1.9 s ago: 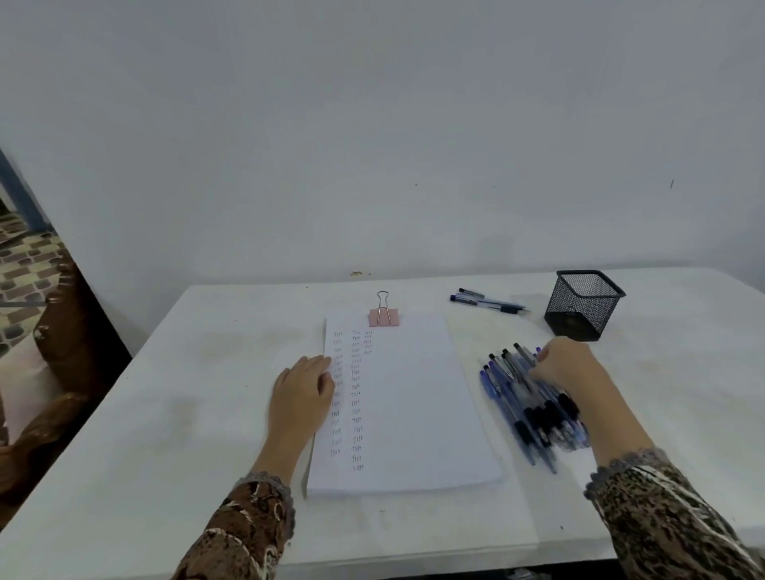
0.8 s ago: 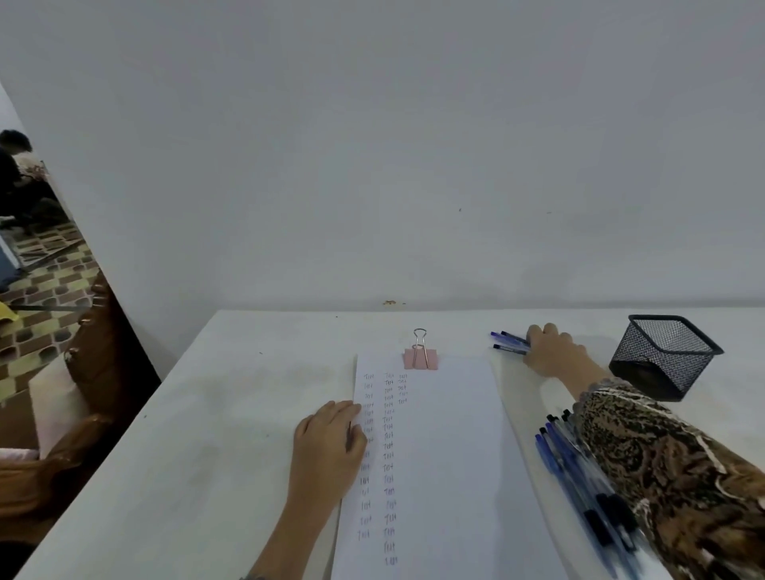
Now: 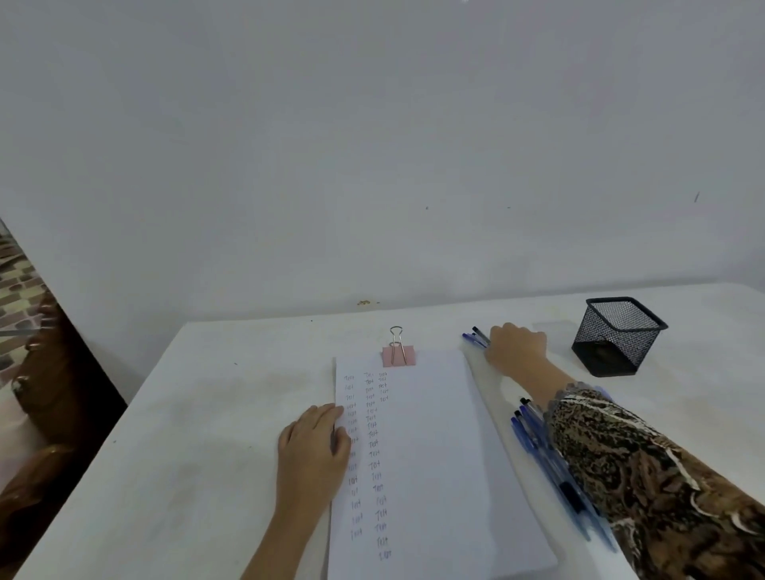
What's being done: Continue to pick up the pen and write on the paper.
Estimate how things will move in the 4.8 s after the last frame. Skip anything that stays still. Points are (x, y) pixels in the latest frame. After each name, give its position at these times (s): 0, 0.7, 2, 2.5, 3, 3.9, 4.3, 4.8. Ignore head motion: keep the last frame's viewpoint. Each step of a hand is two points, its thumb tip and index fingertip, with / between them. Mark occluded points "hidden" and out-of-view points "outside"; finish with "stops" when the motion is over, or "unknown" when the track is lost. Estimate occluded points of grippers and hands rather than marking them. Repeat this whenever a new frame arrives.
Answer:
black-grip pen: (487, 365) (450, 389) (414, 376) (416, 375) (418, 373) (434, 386) (432, 381) (561, 398)
right hand: (497, 341)/(498, 340) (484, 351)/(470, 387) (388, 394)/(412, 388) (392, 391)/(415, 387) (394, 391)/(416, 386) (447, 343)/(432, 363) (429, 369)/(415, 376) (550, 395)/(554, 392)

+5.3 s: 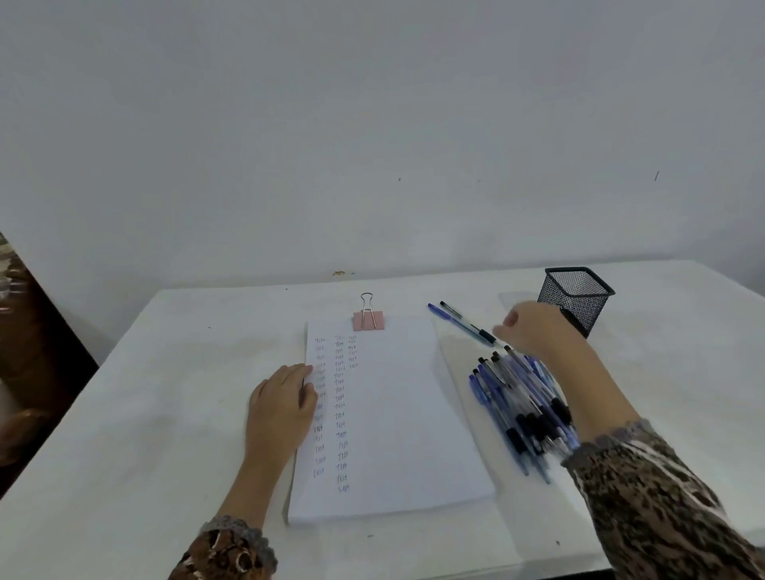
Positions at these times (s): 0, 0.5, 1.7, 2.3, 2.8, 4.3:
blue pen: (460, 324) (450, 321) (395, 327) (387, 338) (385, 339) (403, 338)
right hand: (502, 329)/(513, 335) (461, 326)/(458, 317) (418, 306)/(373, 312) (361, 355)/(380, 346) (358, 357)/(378, 350) (410, 306)/(395, 326)

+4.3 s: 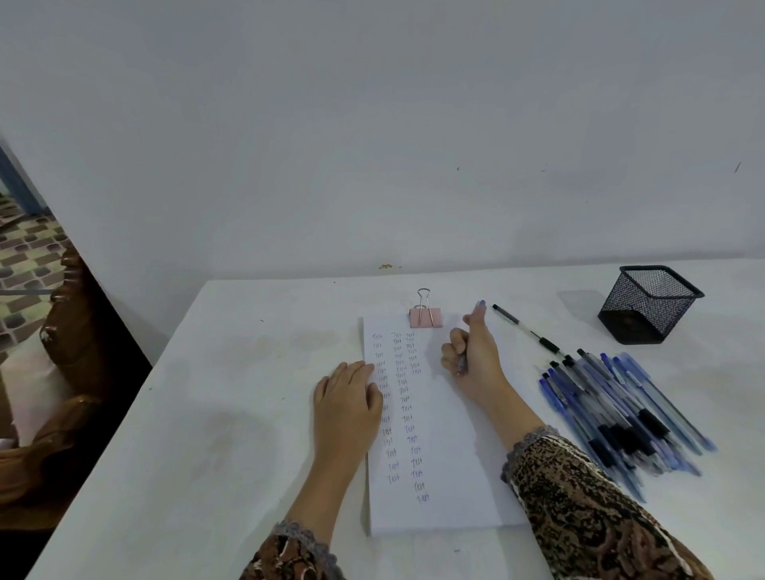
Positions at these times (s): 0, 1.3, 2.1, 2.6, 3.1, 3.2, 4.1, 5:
blue pen: (470, 338) (609, 384) hidden hidden hidden hidden hidden hidden
black-grip pen: (530, 331) (530, 331) (516, 303) (479, 348) (453, 332) (452, 333) (451, 343) (456, 343)
right hand: (477, 304)/(461, 325) (608, 381)/(600, 371) (511, 300)/(508, 290) (521, 322)/(500, 351) (463, 307)/(430, 323) (424, 331)/(429, 331) (420, 361)/(447, 356) (428, 356)/(452, 356)

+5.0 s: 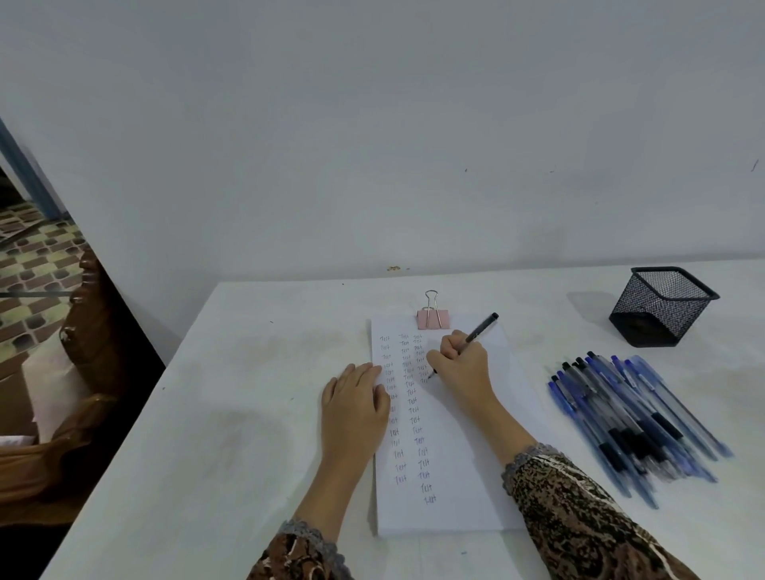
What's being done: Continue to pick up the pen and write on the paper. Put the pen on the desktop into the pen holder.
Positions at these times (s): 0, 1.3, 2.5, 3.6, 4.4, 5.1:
black-grip pen: (464, 344) (467, 349) (548, 406) (578, 415) stops
paper stack with pink clip: (453, 419) (453, 419) (453, 419) (453, 419) (453, 419) (421, 396)
left hand: (377, 382)/(376, 361) (376, 382)/(376, 360) (386, 394)/(375, 362) (399, 422)/(374, 376) (389, 415)/(367, 376) (446, 397)/(430, 365)
right hand: (436, 358)/(460, 358) (468, 326)/(460, 352) (546, 378)/(546, 378) (548, 461)/(535, 411) (514, 400)/(497, 369) (631, 323)/(638, 303)

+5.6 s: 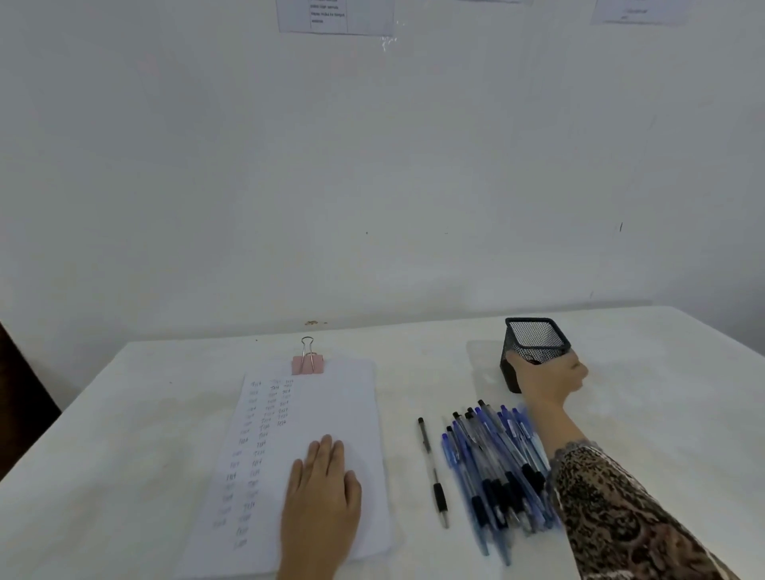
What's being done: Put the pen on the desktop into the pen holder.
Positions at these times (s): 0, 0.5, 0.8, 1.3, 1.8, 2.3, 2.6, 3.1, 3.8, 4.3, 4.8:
black mesh pen holder: (534, 353) (425, 350) (418, 361) (418, 361) (418, 361) (419, 361) (418, 367) stops
bunch of mostly blue pens: (526, 454) (526, 454) (526, 454) (526, 454) (522, 464) (513, 460) (519, 459) (526, 451) (536, 424) (505, 389) (451, 291)
left hand: (349, 474)/(341, 458) (346, 456)/(332, 419) (342, 458)/(332, 422) (342, 468)/(337, 426) (404, 395)/(373, 356) (432, 377)/(406, 334) (428, 379)/(411, 340) (429, 385)/(410, 345) (429, 387)/(408, 348) (429, 384)/(406, 344) (433, 389)/(406, 347)
right hand: (510, 354)/(569, 352) (398, 353)/(450, 337) (399, 368)/(454, 347) (475, 451)/(526, 421) (485, 450)/(527, 402) (479, 447)/(514, 427) (488, 446)/(517, 421) (488, 447)/(500, 430) (505, 427)/(520, 416) (473, 398)/(478, 384) (425, 290)/(433, 277)

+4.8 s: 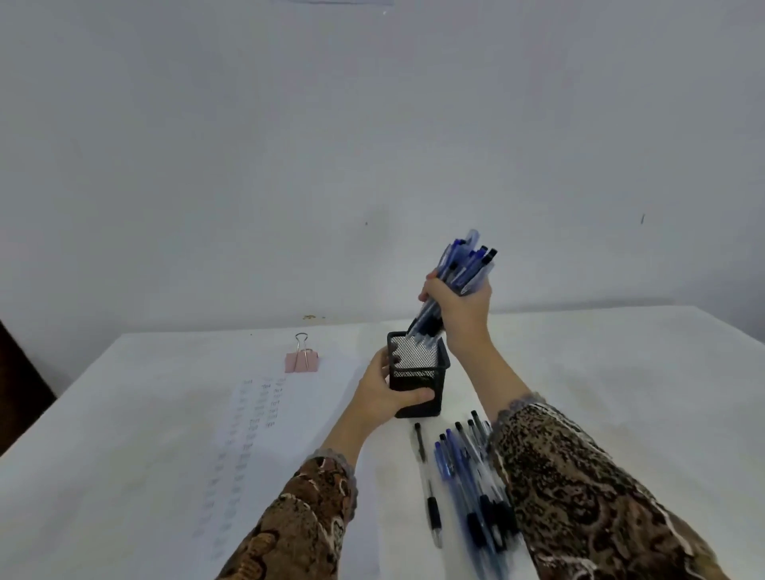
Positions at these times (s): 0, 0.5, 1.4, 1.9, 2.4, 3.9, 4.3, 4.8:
bunch of mostly blue pens: (452, 289) (428, 333) (421, 347) stops
bunch of black and blue pens: (478, 494) (478, 494) (478, 494) (478, 494) (478, 494) (451, 486) (469, 479) (445, 279)
left hand: (431, 393)/(404, 347) (440, 385)/(416, 346) (439, 386)/(414, 348) (444, 385)/(414, 347) (438, 386)/(412, 345) (430, 390)/(416, 348) (436, 380)/(410, 347) (442, 374)/(412, 339)
right hand: (424, 287)/(433, 273) (404, 336)/(416, 315) (402, 313)/(407, 301) (398, 317)/(404, 295) (479, 340)/(476, 338) (419, 459)/(443, 424) (435, 454)/(444, 426) (422, 276)/(446, 244)

